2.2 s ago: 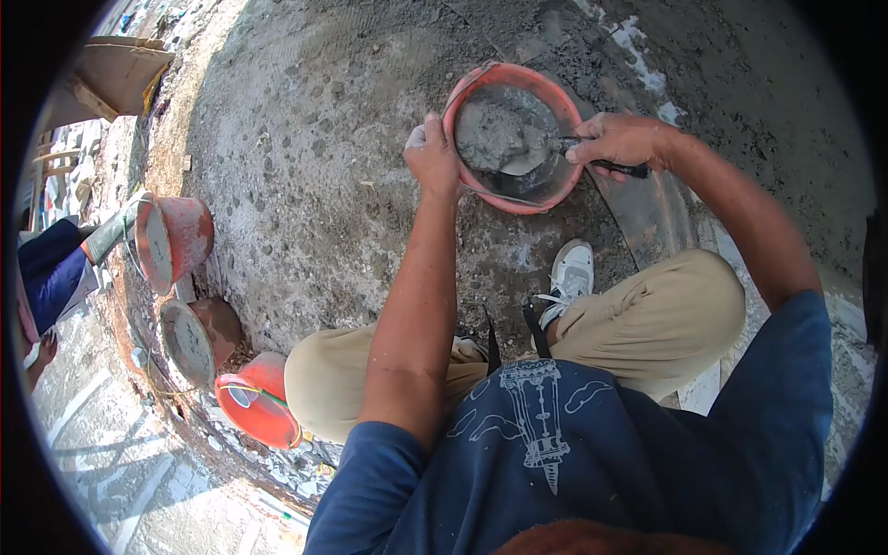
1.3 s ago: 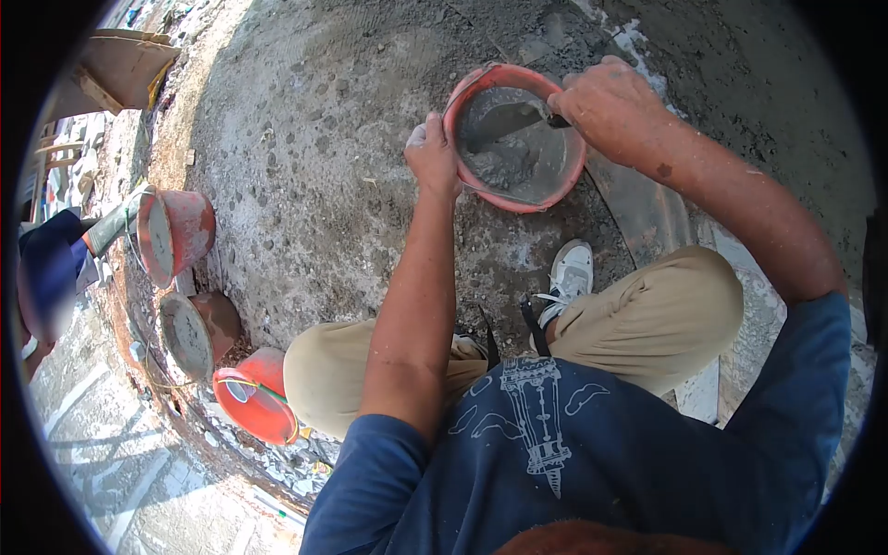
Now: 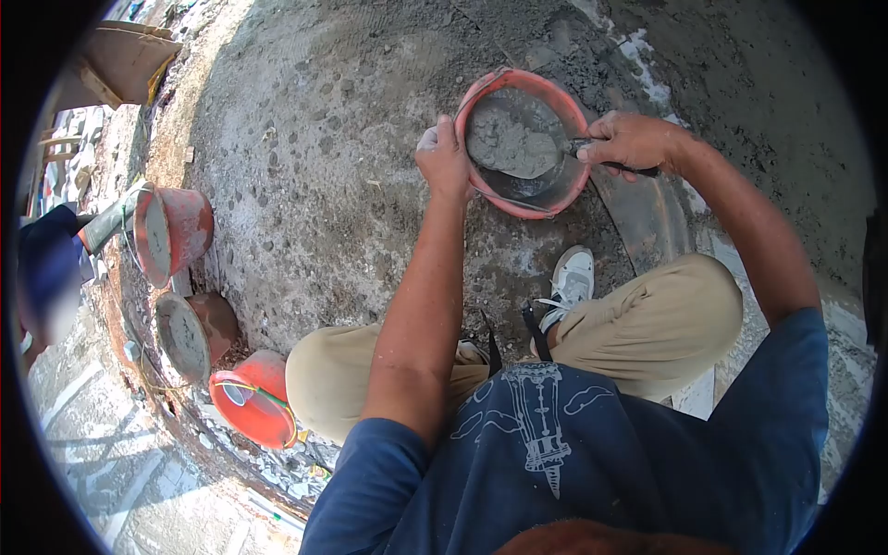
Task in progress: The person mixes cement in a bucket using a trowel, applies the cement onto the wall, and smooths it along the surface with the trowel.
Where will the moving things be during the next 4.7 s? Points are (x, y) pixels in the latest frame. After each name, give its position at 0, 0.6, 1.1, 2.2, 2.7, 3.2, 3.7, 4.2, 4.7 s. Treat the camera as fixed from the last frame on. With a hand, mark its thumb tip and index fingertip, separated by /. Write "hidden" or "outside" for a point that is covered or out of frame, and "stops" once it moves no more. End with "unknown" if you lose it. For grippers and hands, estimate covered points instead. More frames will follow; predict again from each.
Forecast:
black-handled trowel: (562, 148) (517, 139) (501, 123) (528, 159) (543, 164) (523, 139) (564, 174) (546, 166) (515, 146)
right hand: (587, 159)/(594, 163) (554, 154)/(541, 149) (551, 139)/(542, 134) (553, 177)/(547, 154) (573, 184)/(561, 165) (572, 140)/(564, 136) (567, 192)/(575, 173) (570, 159)/(565, 156) (564, 150)/(559, 150)

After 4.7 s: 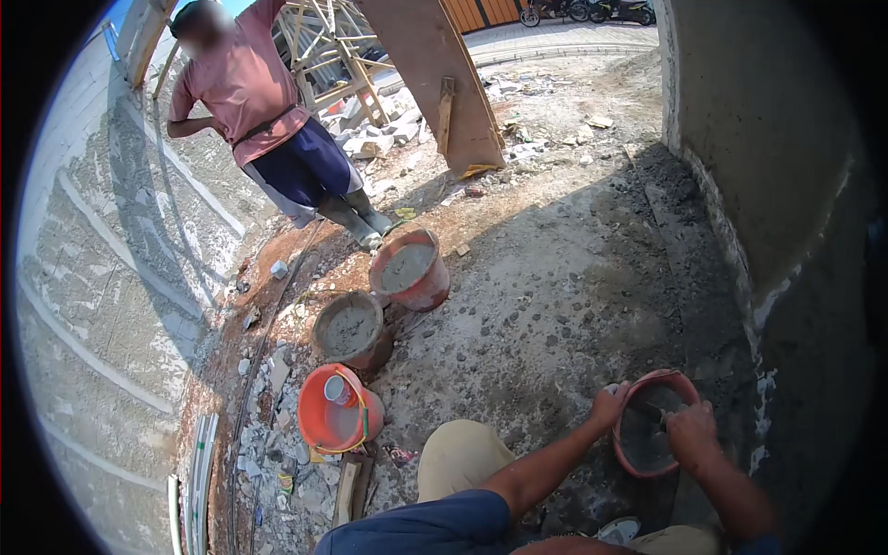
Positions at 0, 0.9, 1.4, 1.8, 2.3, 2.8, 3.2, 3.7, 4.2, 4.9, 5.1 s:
red cement bucket: (656, 423) (656, 424) (656, 422) (655, 421) (654, 423) (660, 420) (677, 421) hidden hidden hidden hidden
black-handled trowel: (655, 415) (685, 427) (688, 420) (680, 417) (673, 411) (691, 409) (717, 422) hidden hidden hidden hidden
left hand: (625, 383)/(625, 396) (637, 445)/(639, 448) (635, 446)/(641, 442) (632, 440)/(638, 439) (633, 450)/(639, 449) (636, 449)/(642, 443) (645, 469)/(648, 455) unknown
right hand: (676, 430)/(674, 429) (701, 433)/(702, 426) (703, 428)/(705, 418) (694, 431)/(694, 423) (688, 434)/(685, 428) (704, 432)/(705, 422) (729, 450)/(735, 427) unknown

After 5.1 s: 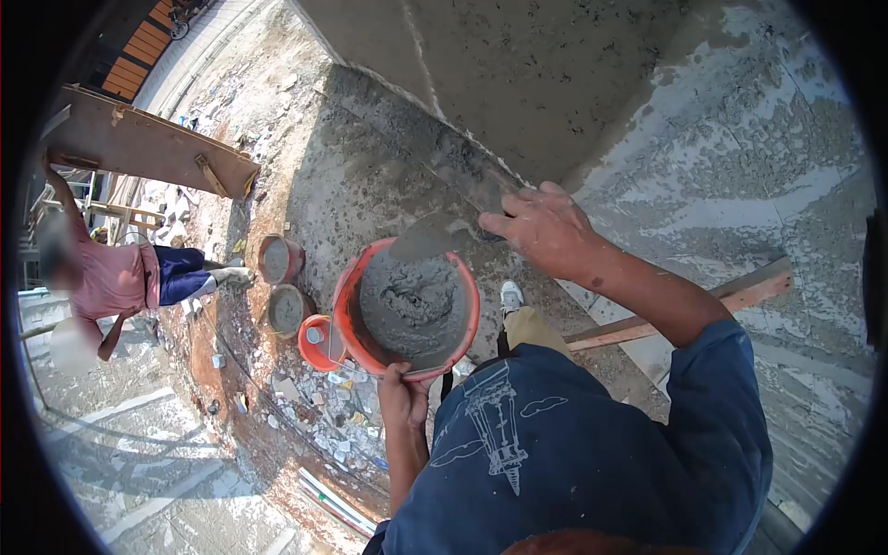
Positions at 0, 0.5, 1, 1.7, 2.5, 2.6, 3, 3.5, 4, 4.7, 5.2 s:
red cement bucket: (408, 307) (368, 345) (366, 383) (406, 337) (411, 386) (418, 384) (462, 347) (464, 350) (444, 369) (474, 342) (419, 387)
black-handled trowel: (451, 233) (395, 332) (400, 254) (436, 299) (481, 345) (503, 301) (568, 173) (495, 340) (558, 253) (509, 321) (435, 381)
left hand: (406, 366)/(406, 346) (375, 400)/(370, 377) (384, 428)/(380, 412) (411, 396)/(405, 376) (423, 440)/(417, 421) (431, 433)/(425, 416) (470, 402)/(467, 386) (468, 405)/(461, 385) (450, 417)/(444, 403) (469, 404)/(463, 384) (432, 438)/(421, 416)
right hand: (516, 246)/(494, 222) (440, 345)/(426, 313) (431, 240)/(422, 241) (471, 315)/(454, 301) (521, 337)/(502, 325) (539, 283)/(526, 277) (626, 190)/(614, 159) (541, 347)/(525, 320) (590, 250)/(577, 244) (539, 342)/(520, 322) (491, 364)/(461, 333)

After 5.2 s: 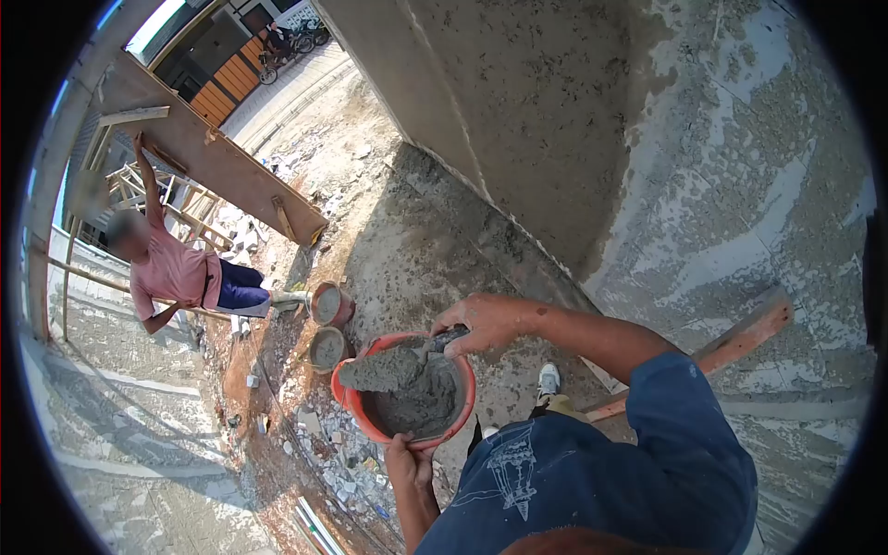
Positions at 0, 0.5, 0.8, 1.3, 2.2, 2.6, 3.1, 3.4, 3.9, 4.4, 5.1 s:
red cement bucket: (408, 391) (423, 404) (437, 381) (421, 378) (447, 372) (444, 370) (446, 368) (449, 369) (413, 389) (356, 424) (368, 365)
black-handled trowel: (408, 361) (508, 75) (460, 324) (460, 368) (511, 260) (485, 362) (554, 279) (668, 111) (429, 359) (389, 417) (328, 313)
left hand: (408, 436)/(405, 420) (424, 444)/(423, 432) (431, 426)/(430, 411) (418, 429)/(410, 408) (443, 416)/(438, 402) (432, 420)/(431, 404) (440, 410)/(436, 395) (440, 412)/(439, 400) (410, 433)/(406, 416) (363, 464)/(353, 443) (371, 409)/(366, 400)
right hand: (452, 355)/(437, 332) (551, 96)/(552, 81) (504, 331)/(489, 312) (496, 381)/(488, 356) (571, 274)/(566, 246) (520, 374)/(510, 349) (586, 275)/(577, 273) (691, 138)/(689, 113) (479, 364)/(460, 349) (425, 424)/(413, 402) (374, 297)/(359, 281)

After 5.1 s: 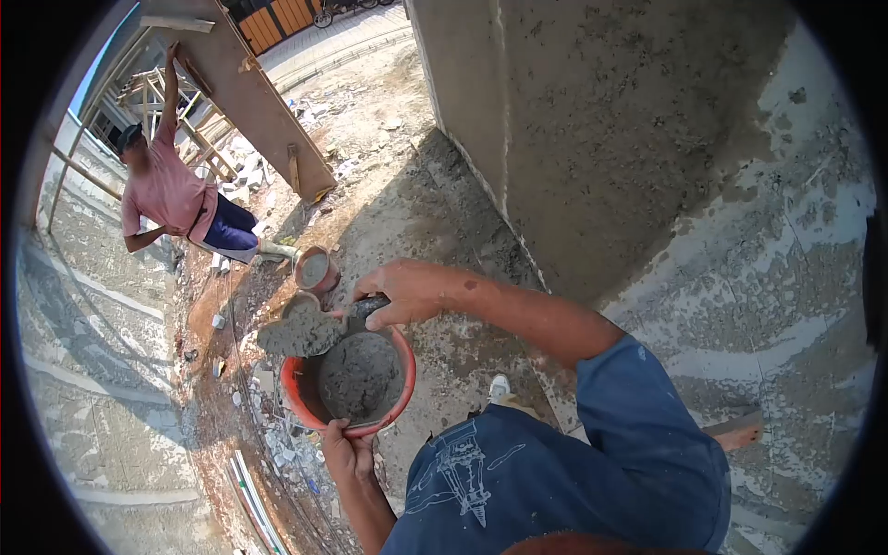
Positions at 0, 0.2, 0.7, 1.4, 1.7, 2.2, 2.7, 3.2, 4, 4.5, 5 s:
red cement bucket: (350, 375) (373, 373) (396, 357) (364, 340) (361, 335) (365, 343) (389, 364) (371, 361) (342, 414) (390, 401) (398, 413)
black-handled trowel: (325, 325) (436, 161) (456, 267) (402, 339) (382, 313) (408, 272) (548, 95) (367, 328) (334, 403) (693, 172) (426, 434)
left hand: (343, 422)/(339, 408) (366, 418)/(362, 406) (383, 401)/(378, 386) (358, 374)/(351, 352) (357, 378)/(351, 366) (359, 381)/(355, 370) (382, 396)/(378, 387) (362, 405)/(358, 384) (334, 452)/(328, 438) (377, 437)/(375, 424) (383, 437)/(369, 415)
right hand: (380, 323)/(366, 296) (465, 160)/(459, 164) (509, 285)/(508, 258) (441, 338)/(432, 319) (422, 319)/(410, 299) (451, 269)/(442, 261) (574, 119)/(580, 107) (430, 344)/(409, 329) (381, 413)/(369, 379) (725, 234)/(730, 203) (449, 450)/(440, 426)

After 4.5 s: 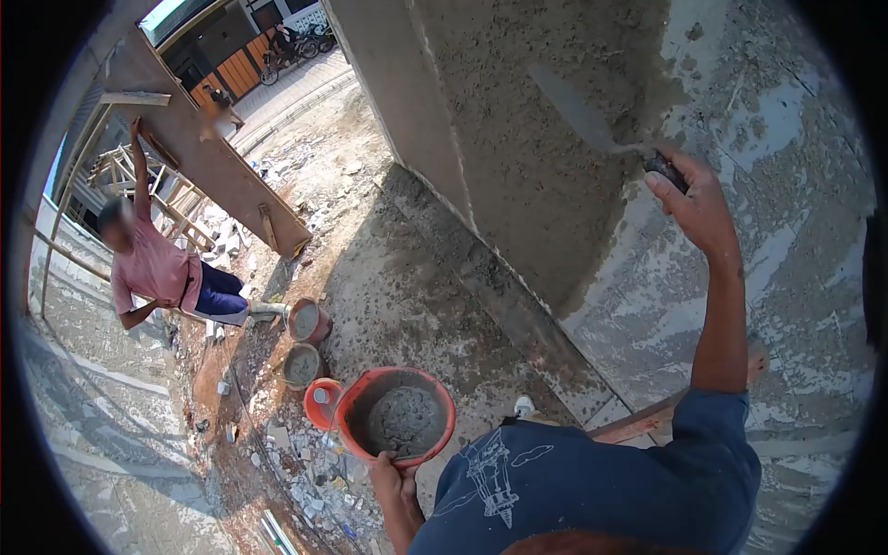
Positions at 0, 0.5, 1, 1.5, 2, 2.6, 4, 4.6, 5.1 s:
red cement bucket: (397, 416) (404, 421) (384, 439) (416, 416) (418, 408) (411, 420) (391, 454) (371, 469) (365, 472)
black-handled trowel: (608, 135) (434, 436) (412, 443) (741, 153) (446, 400) (439, 417) hidden hidden hidden
left hand: (391, 452)/(387, 441) (395, 447)/(378, 430) (383, 481)/(372, 461) (409, 458)/(395, 437) (412, 443)/(404, 427) (407, 451)/(394, 436) (394, 480)/(394, 476) (375, 490)/(371, 486) (368, 499)/(372, 489)
right hand: (650, 176)/(652, 150) (459, 446)/(445, 425) (469, 442)/(451, 406) (774, 191)/(764, 169) (486, 405)/(475, 383) (465, 418)/(455, 399) (573, 397)/(585, 396) (528, 409)/(534, 414) (573, 406)/(579, 411)

